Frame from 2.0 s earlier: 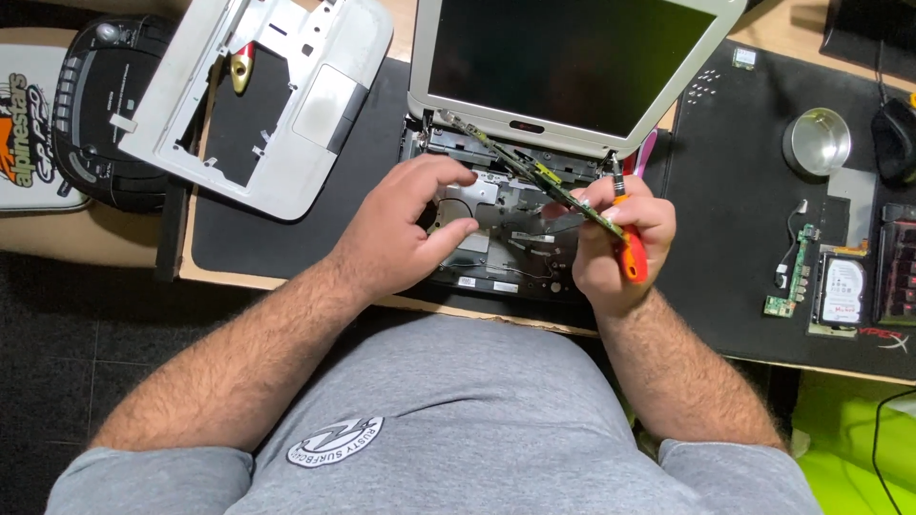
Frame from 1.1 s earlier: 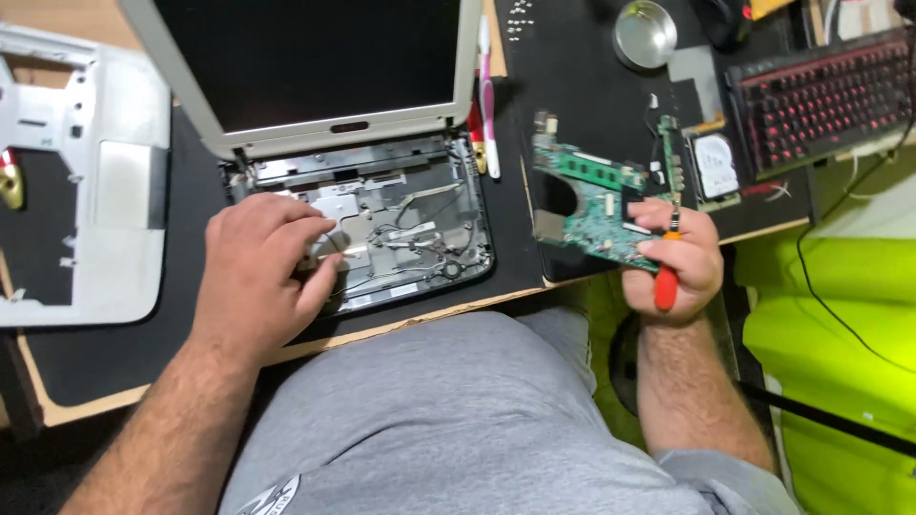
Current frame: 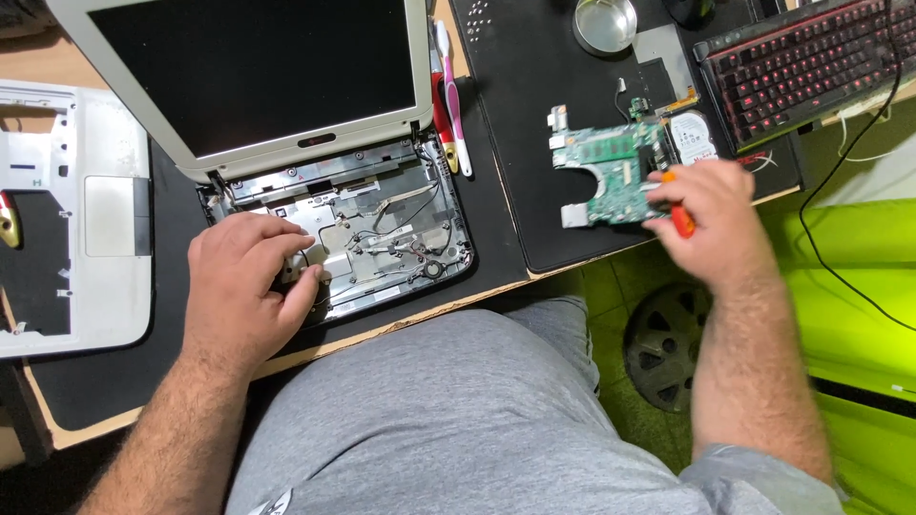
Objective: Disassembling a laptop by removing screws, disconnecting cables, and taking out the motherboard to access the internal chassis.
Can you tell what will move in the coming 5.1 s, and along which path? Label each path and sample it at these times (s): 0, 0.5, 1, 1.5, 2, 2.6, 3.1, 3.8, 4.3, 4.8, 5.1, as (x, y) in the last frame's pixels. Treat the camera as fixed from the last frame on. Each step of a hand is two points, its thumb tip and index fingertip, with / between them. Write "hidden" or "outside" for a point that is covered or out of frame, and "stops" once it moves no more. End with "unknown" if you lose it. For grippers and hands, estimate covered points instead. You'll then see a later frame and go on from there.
green laptop motherboard: (608, 172) (667, 131) (658, 130) stops
red and orange screwdriver: (678, 212) (727, 155) (694, 167) (418, 206) (390, 222) (398, 219) (399, 222) (417, 206) (436, 200) (295, 167) (323, 186)
left hand: (315, 272)/(308, 245) (311, 270)/(305, 245) (296, 269)/(301, 258) (267, 280)/(250, 238) (280, 283)/(285, 259) (264, 257)/(226, 204) (265, 252)/(222, 200) (280, 274)/(254, 227) (281, 272)/(259, 249) stops
right hand: (648, 231)/(648, 197) (702, 182)/(699, 145) (666, 164)/(664, 150) (396, 239)/(389, 210) (387, 257)/(372, 225) (391, 256)/(375, 225) (389, 259)/(375, 227) (402, 232)/(388, 204) (416, 235)/(411, 195) (279, 183)/(282, 157) (307, 211)/(320, 167)

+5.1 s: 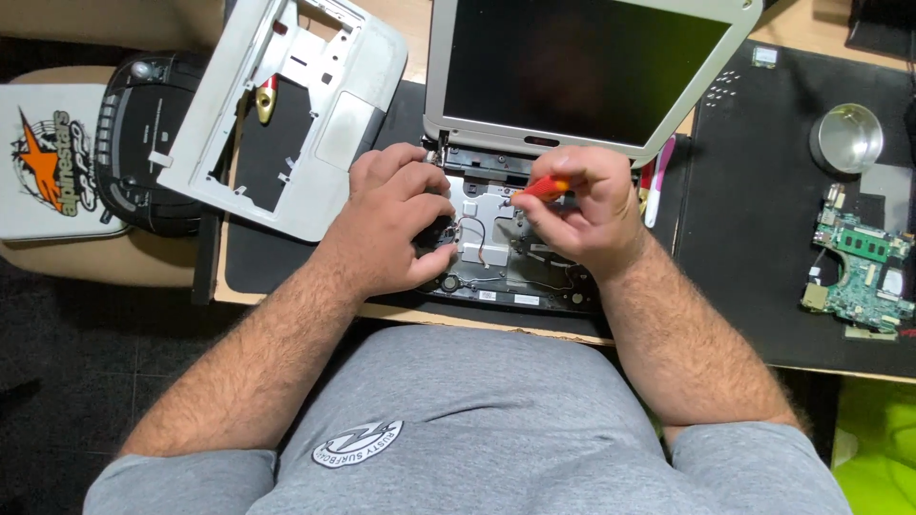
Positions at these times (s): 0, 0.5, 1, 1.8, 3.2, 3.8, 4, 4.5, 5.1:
red and orange screwdriver: (544, 187) (532, 190) (527, 194) (513, 199) (525, 187) (523, 198) stops
left hand: (458, 247)/(449, 215) (452, 243)/(448, 215) (454, 242)/(447, 216) (480, 229)/(482, 202) (513, 207)/(508, 197) (517, 212)/(515, 199) (509, 204)/(509, 191) (505, 195)/(523, 171) (508, 200)/(532, 139)
right hand: (516, 202)/(551, 171) (507, 198)/(526, 174) (506, 200)/(522, 179) (530, 193)/(496, 190) (513, 201)/(513, 197) (515, 202)/(509, 189) (532, 192)/(508, 179) (532, 198)/(512, 177) (512, 206)/(507, 182)

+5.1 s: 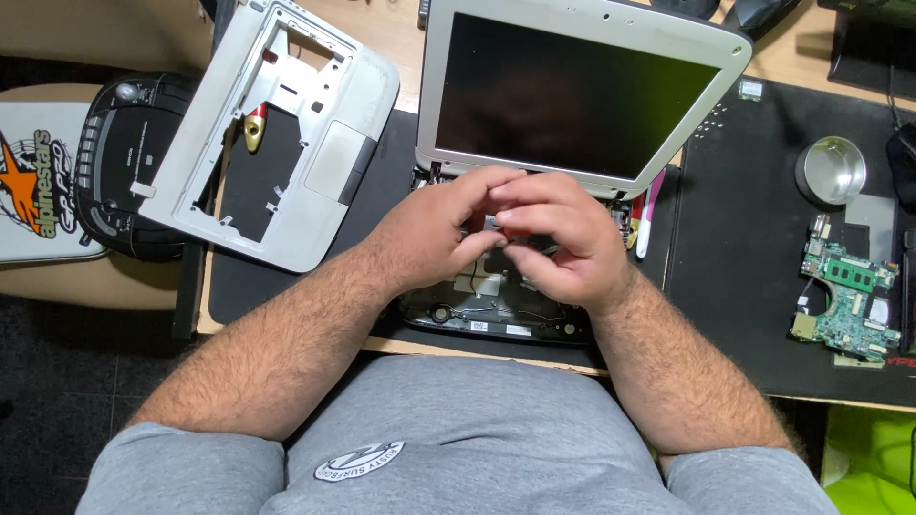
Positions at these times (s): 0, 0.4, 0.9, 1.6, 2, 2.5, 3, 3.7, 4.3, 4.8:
red and orange screwdriver: (512, 232) (522, 221) (537, 217) hidden hidden hidden (743, 153) (736, 150) (495, 223) (439, 223)
left hand: (499, 232)/(523, 172) (473, 210)/(500, 190) (497, 234)/(491, 224) (509, 242)/(514, 245) (504, 244)/(506, 246) (508, 242)/(518, 235) (509, 266)/(511, 262) (511, 267)/(509, 262) (418, 162)/(448, 183) (387, 218)/(412, 198)
right hand: (504, 239)/(499, 217) (516, 225)/(515, 206) (542, 221)/(552, 208) (505, 240)/(501, 239) (507, 240)/(507, 240) (526, 240)/(527, 237) (722, 148)/(716, 145) (711, 145)/(711, 139) (487, 234)/(502, 206) (429, 230)/(427, 211)

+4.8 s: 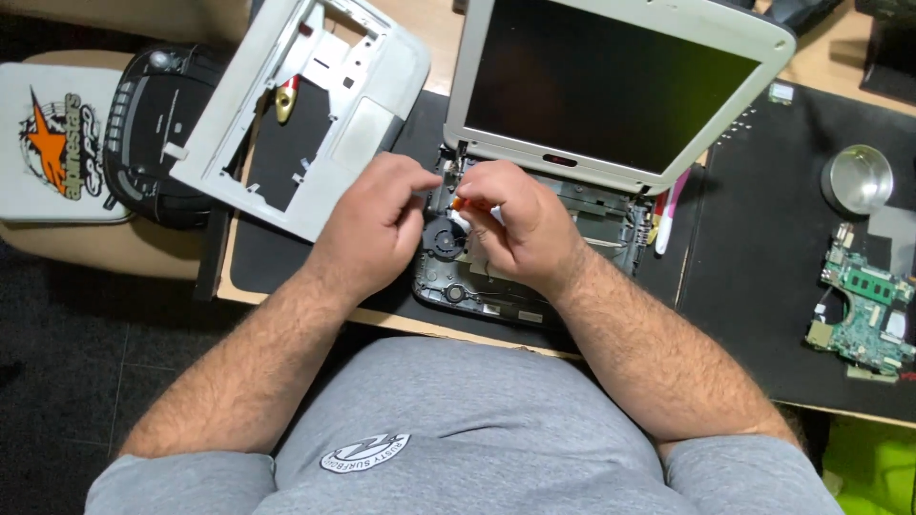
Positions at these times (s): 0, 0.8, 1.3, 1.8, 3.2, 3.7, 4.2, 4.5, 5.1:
left hand: (413, 197)/(440, 178) (447, 204)/(444, 208) (446, 212)/(447, 224) (451, 205)/(438, 208) (453, 209)/(466, 187) (450, 213)/(462, 173) (457, 219)/(456, 175) stops
right hand: (455, 210)/(456, 190) (427, 201)/(421, 177) (426, 223)/(414, 209) (440, 230)/(426, 190) (448, 205)/(431, 195) (446, 207)/(434, 193) (441, 211)/(430, 199) (434, 227)/(430, 190) (443, 214)/(430, 201)

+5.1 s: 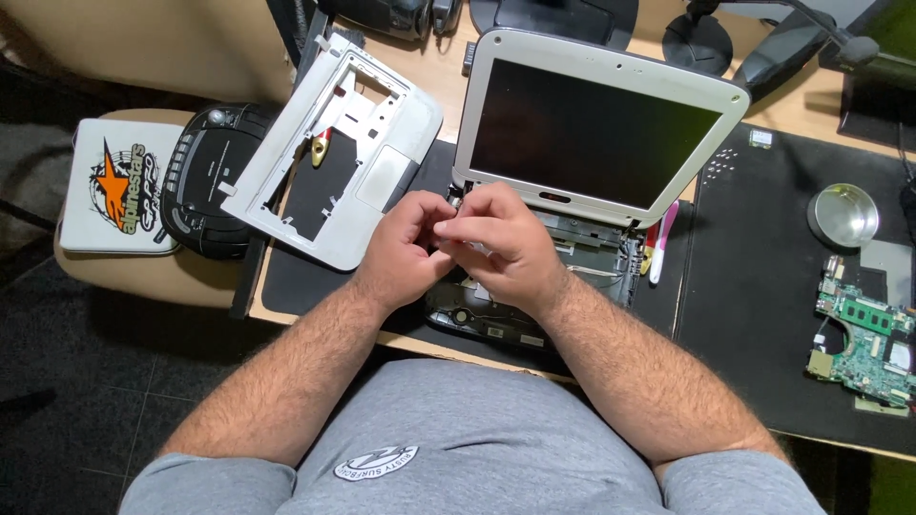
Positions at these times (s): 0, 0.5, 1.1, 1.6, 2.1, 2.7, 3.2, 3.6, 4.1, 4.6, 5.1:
red and orange screwdriver: (460, 234) (462, 232) (461, 231) (475, 215) (483, 211) (498, 212) stops
left hand: (459, 243)/(458, 212) (458, 239)/(451, 209) (458, 244)/(452, 208) (428, 223)/(441, 196) (448, 236)/(451, 227) (450, 236)/(437, 237) (450, 236)/(441, 232) (449, 237)/(444, 231) (449, 241)/(444, 230) (445, 246)/(443, 237) (444, 249)/(440, 242)
right hand: (449, 240)/(437, 228) (455, 237)/(441, 211) (461, 238)/(445, 215) (467, 229)/(457, 191) (473, 225)/(472, 189) (482, 222)/(486, 188) stops

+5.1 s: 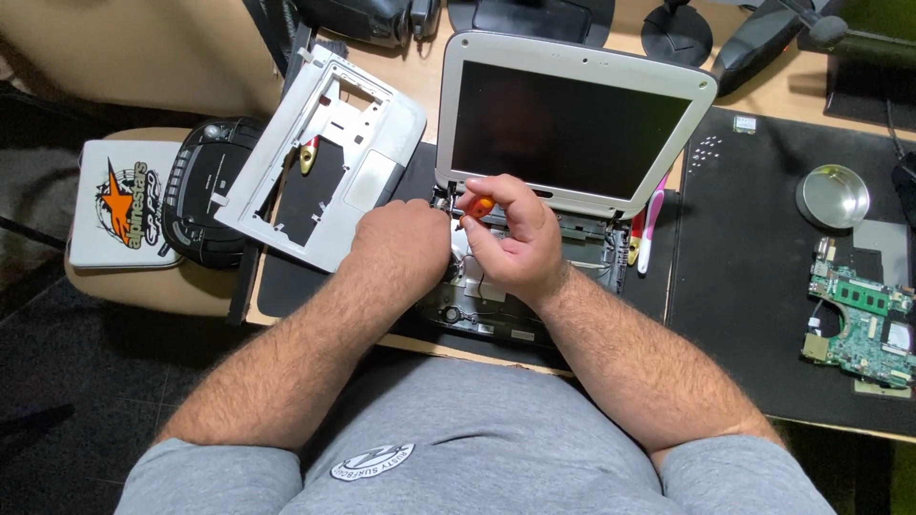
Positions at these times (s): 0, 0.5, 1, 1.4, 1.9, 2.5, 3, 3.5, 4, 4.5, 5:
red and orange screwdriver: (481, 206) (494, 206) (484, 228) (478, 239) (762, 170) (721, 172) (742, 169) (534, 235) (470, 262) (467, 263) (453, 270)
left hand: (432, 248)/(428, 242) (446, 232)/(435, 238) (450, 224)/(449, 244) (459, 250)/(461, 259) (477, 277)/(479, 272) (475, 277)/(475, 276) (472, 274)/(475, 272) (444, 264)/(465, 260) (425, 277)/(431, 265) (395, 268)/(417, 250) (403, 268)/(418, 266)
right hand: (468, 222)/(467, 185) (480, 215)/(477, 185) (454, 234)/(448, 228) (454, 235)/(450, 234) (731, 163)/(733, 156) (701, 175)/(700, 168) (713, 173)/(715, 162) (532, 247)/(506, 217) (462, 276)/(450, 233) (461, 277)/(448, 239) (447, 286)/(432, 250)

